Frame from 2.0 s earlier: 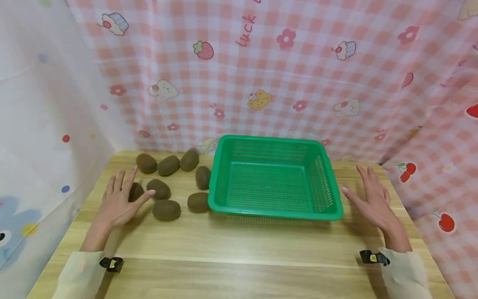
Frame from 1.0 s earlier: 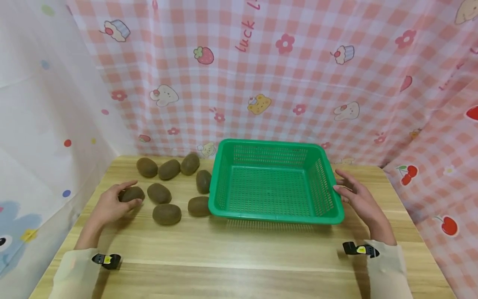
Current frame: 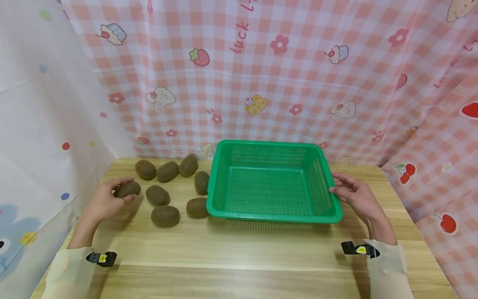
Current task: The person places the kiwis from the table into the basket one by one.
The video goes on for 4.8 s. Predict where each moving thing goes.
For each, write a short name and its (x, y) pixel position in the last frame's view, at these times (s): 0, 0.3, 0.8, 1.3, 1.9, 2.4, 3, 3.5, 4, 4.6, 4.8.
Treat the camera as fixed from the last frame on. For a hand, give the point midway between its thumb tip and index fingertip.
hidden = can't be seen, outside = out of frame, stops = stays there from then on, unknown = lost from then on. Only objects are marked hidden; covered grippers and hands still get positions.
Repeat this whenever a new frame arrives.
brown kiwi: (128, 190) (131, 186) (142, 180) (157, 175) (168, 172) (182, 169) (194, 162) (205, 155) (217, 153) (225, 155) (227, 156)
left hand: (139, 185) (142, 181) (153, 174) (166, 170) (178, 166) (190, 163) (201, 158) (213, 153) (223, 150) (232, 153) (233, 154)

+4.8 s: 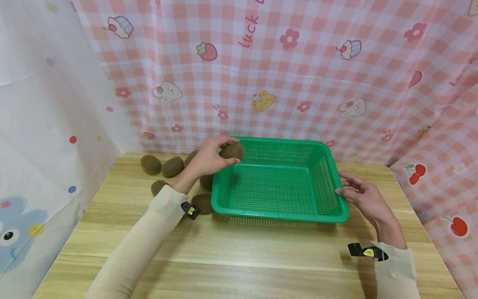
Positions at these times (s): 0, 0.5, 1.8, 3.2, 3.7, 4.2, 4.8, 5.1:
brown kiwi: (232, 153) (296, 189) stops
left hand: (239, 151) (236, 148) (202, 143) (170, 170) (171, 184) (170, 186) (168, 181) (170, 179)

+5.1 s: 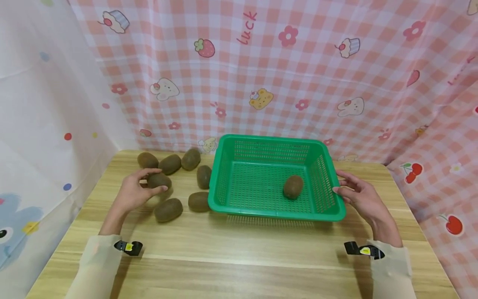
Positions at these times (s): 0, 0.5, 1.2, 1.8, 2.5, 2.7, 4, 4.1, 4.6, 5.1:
brown kiwi: (159, 183) (164, 178) (174, 171) (183, 160) (196, 151) (200, 148) (230, 146) (233, 147) (240, 165) (278, 182)
left hand: (167, 177) (172, 174) (180, 166) (190, 156) (202, 149) (206, 146) (236, 146) (238, 146) (240, 145) (229, 140)

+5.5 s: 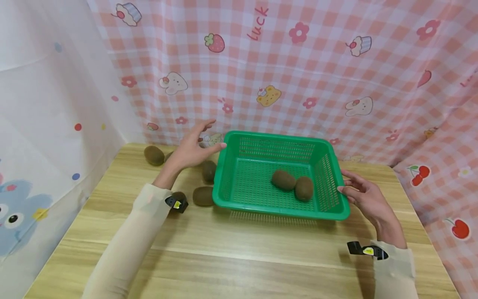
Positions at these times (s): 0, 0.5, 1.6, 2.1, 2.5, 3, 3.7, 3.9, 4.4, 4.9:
brown kiwi: (177, 200) (177, 200) (177, 200) (177, 200) (173, 203) (173, 203) (174, 191) (175, 188) (182, 185) (187, 178)
left hand: (220, 133) (199, 135) (180, 171) (182, 186) (181, 193) (181, 196) (180, 183) (181, 180) (186, 177) (191, 169)

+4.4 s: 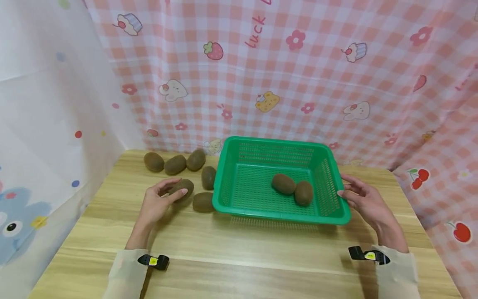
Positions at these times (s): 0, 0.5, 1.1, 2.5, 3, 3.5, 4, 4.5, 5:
brown kiwi: (181, 190) (187, 183) (194, 171) (211, 155) (220, 151) (231, 150) (237, 152) (255, 200) (255, 200)
left hand: (185, 182) (191, 174) (199, 164) (216, 149) (226, 145) (236, 146) (243, 150) (237, 145) (220, 137)

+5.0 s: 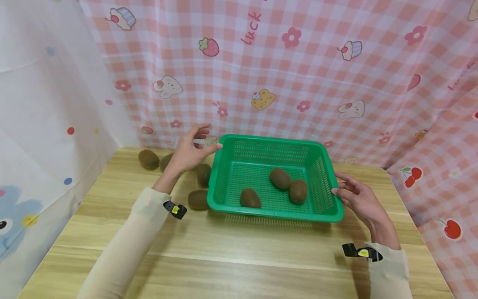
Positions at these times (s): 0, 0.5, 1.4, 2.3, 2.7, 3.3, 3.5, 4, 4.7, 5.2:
brown kiwi: (149, 159) (149, 159) (149, 159) (149, 159) (148, 159) (148, 160) (147, 160) (148, 159) (151, 154) (161, 150)
left hand: (216, 135) (197, 134) (165, 135) (153, 148) (156, 152) (156, 155) (155, 155) (155, 154) (157, 149) (166, 146)

